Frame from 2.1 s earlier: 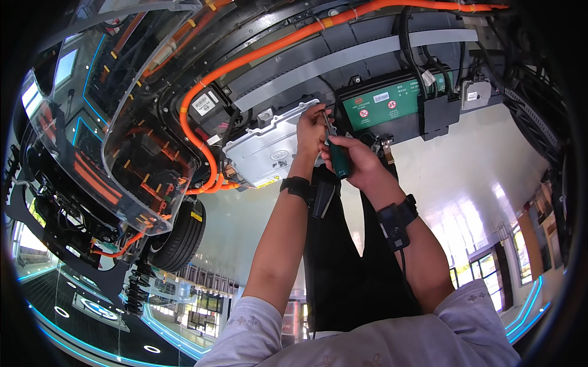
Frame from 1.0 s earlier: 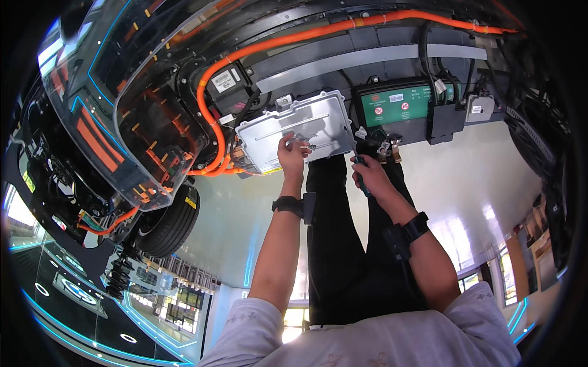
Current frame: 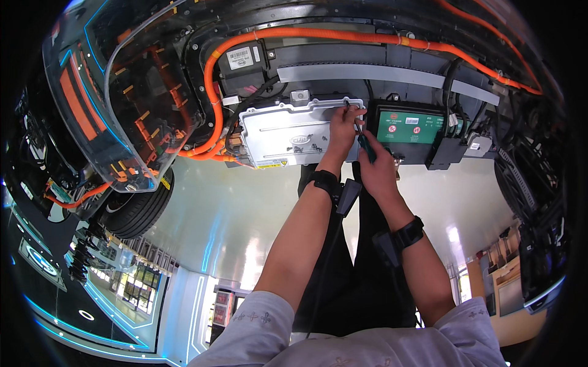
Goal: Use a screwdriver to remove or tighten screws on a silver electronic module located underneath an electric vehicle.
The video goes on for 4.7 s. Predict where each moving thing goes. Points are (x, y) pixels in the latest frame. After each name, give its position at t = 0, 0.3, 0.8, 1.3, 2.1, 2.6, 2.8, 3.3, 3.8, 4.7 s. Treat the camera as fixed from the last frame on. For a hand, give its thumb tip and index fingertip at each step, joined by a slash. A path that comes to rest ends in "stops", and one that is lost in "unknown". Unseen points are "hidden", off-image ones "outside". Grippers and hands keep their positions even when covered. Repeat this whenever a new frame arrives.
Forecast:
green-handled screwdriver: (363, 140) (358, 133) (358, 134) (362, 138) (362, 128) (361, 122) (362, 130) (353, 119) (346, 139) (341, 142)
left hand: (355, 103)/(358, 104) (353, 101)/(357, 104) (350, 95)/(356, 102) (353, 99)/(358, 103) (349, 106)/(359, 111) (348, 100)/(361, 105) (353, 106)/(364, 109) (348, 103)/(360, 107) (354, 107)/(355, 115) (353, 109)/(350, 116)
right hand: (365, 146)/(366, 128) (359, 136)/(359, 125) (365, 129)/(359, 122) (367, 131)/(360, 123) (349, 136)/(352, 125) (366, 121)/(362, 118) (358, 120)/(352, 118) (352, 110)/(362, 104) (348, 135)/(340, 140) (347, 137)/(340, 150)

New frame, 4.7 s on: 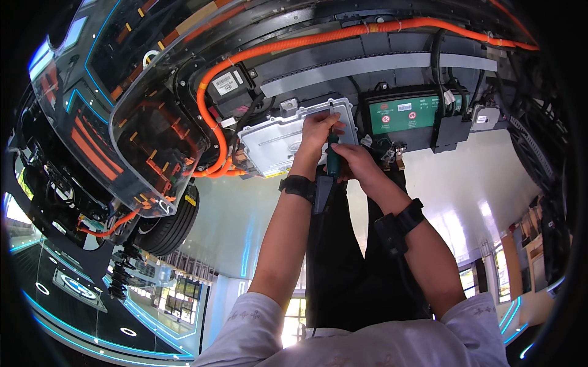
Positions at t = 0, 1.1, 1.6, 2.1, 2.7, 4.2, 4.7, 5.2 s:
left hand: (339, 110)/(339, 116) (331, 108)/(336, 114) (342, 111)/(342, 117) (341, 113)/(339, 120) (340, 112)/(336, 115) (333, 109)/(326, 101) stops
right hand: (335, 139)/(332, 153) (339, 140)/(329, 148) (343, 139)/(331, 142) (346, 138)/(332, 145) (344, 139)/(338, 145) (349, 139)/(335, 139) (344, 134)/(331, 140) (342, 140)/(333, 145)

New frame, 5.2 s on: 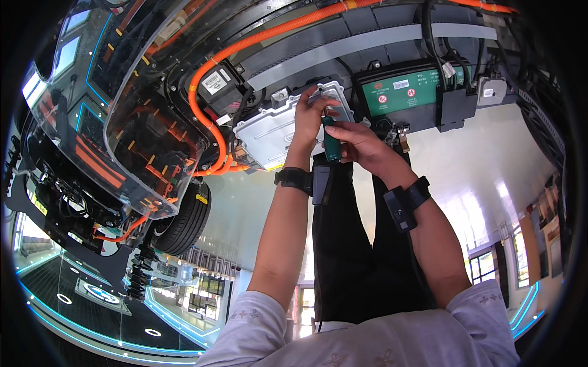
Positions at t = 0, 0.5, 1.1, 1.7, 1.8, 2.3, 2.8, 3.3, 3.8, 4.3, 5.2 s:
right hand: (333, 125)/(326, 130) (335, 123)/(324, 127) (341, 113)/(326, 123) (339, 114)/(325, 126) (339, 112)/(325, 121) (337, 118)/(327, 126) (337, 115)/(326, 123) (337, 115)/(325, 122) (332, 122)/(325, 131) (334, 124)/(326, 131) (328, 128)/(323, 133)

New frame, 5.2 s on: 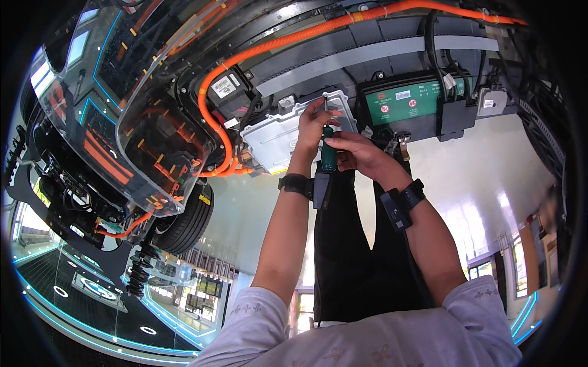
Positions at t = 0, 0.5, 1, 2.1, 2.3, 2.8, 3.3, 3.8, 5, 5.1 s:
green-handled screwdriver: (328, 138) (328, 137) (330, 137) (336, 139) (329, 136) (338, 138) (332, 138) (324, 133) (341, 130) (337, 126)
left hand: (331, 110)/(325, 96) (329, 112)/(325, 96) (330, 110)/(324, 94) (329, 110)/(324, 97) (327, 107)/(323, 95) (329, 109)/(324, 93) (330, 107)/(324, 92) (326, 103)/(324, 91) (328, 91)/(327, 101) (324, 90)/(323, 101)
right hand: (332, 135)/(327, 140) (331, 136)/(327, 141) (332, 137)/(323, 144) (337, 129)/(328, 138) (339, 131)/(328, 140) (338, 126)/(327, 134) (336, 130)/(325, 141) (334, 123)/(325, 132) (341, 139)/(346, 118) (338, 134)/(344, 112)

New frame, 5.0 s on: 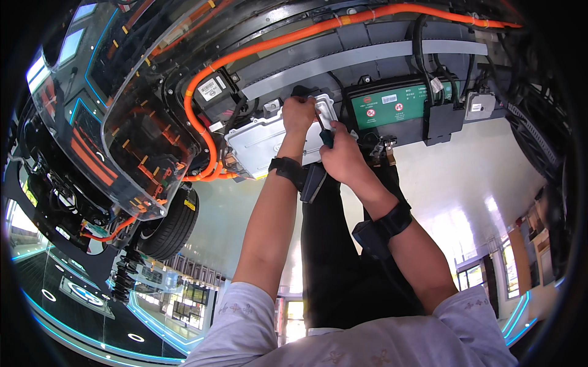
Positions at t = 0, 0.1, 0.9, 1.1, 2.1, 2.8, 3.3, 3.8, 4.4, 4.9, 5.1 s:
green-handled screwdriver: (325, 134) (321, 130) (317, 119) (321, 115) (326, 115) (326, 115) (327, 125) (348, 148) (357, 149) (363, 151) (364, 150)
left hand: (313, 95)/(312, 105) (309, 93)/(307, 105) (310, 93)/(320, 101) (313, 91)/(323, 96) (314, 93)/(325, 94) (309, 91)/(320, 94) (314, 92)/(325, 97) (314, 97)/(305, 99) stops
right hand: (325, 142)/(331, 121) (322, 137)/(329, 115) (315, 130)/(318, 111) (320, 130)/(319, 113) (315, 130)/(317, 109) (322, 128)/(317, 107) (323, 135)/(322, 120) (352, 155)/(351, 140) (359, 152)/(359, 141) (364, 154)/(363, 142) (365, 154)/(364, 142)

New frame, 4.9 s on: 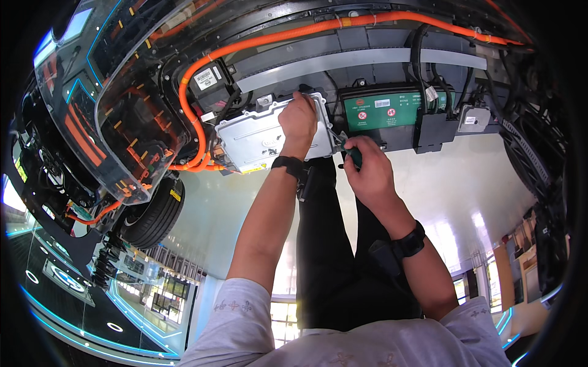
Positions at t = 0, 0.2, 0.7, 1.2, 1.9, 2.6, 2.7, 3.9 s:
green-handled screwdriver: (351, 150) (352, 150) (358, 155) (336, 166) (281, 157) (293, 146) (291, 146) hidden
left hand: (308, 98)/(299, 96) (308, 96)/(299, 95) (301, 127)/(299, 129) (292, 142)/(284, 142) (276, 123)/(285, 118) (283, 114)/(288, 110) (282, 115)/(288, 110) (287, 117)/(293, 114)
right hand: (352, 154)/(352, 142) (353, 154)/(353, 142) (358, 158)/(359, 147) (335, 167)/(334, 158) (281, 168)/(288, 147) (291, 158)/(297, 139) (290, 159)/(297, 140) (276, 138)/(275, 121)

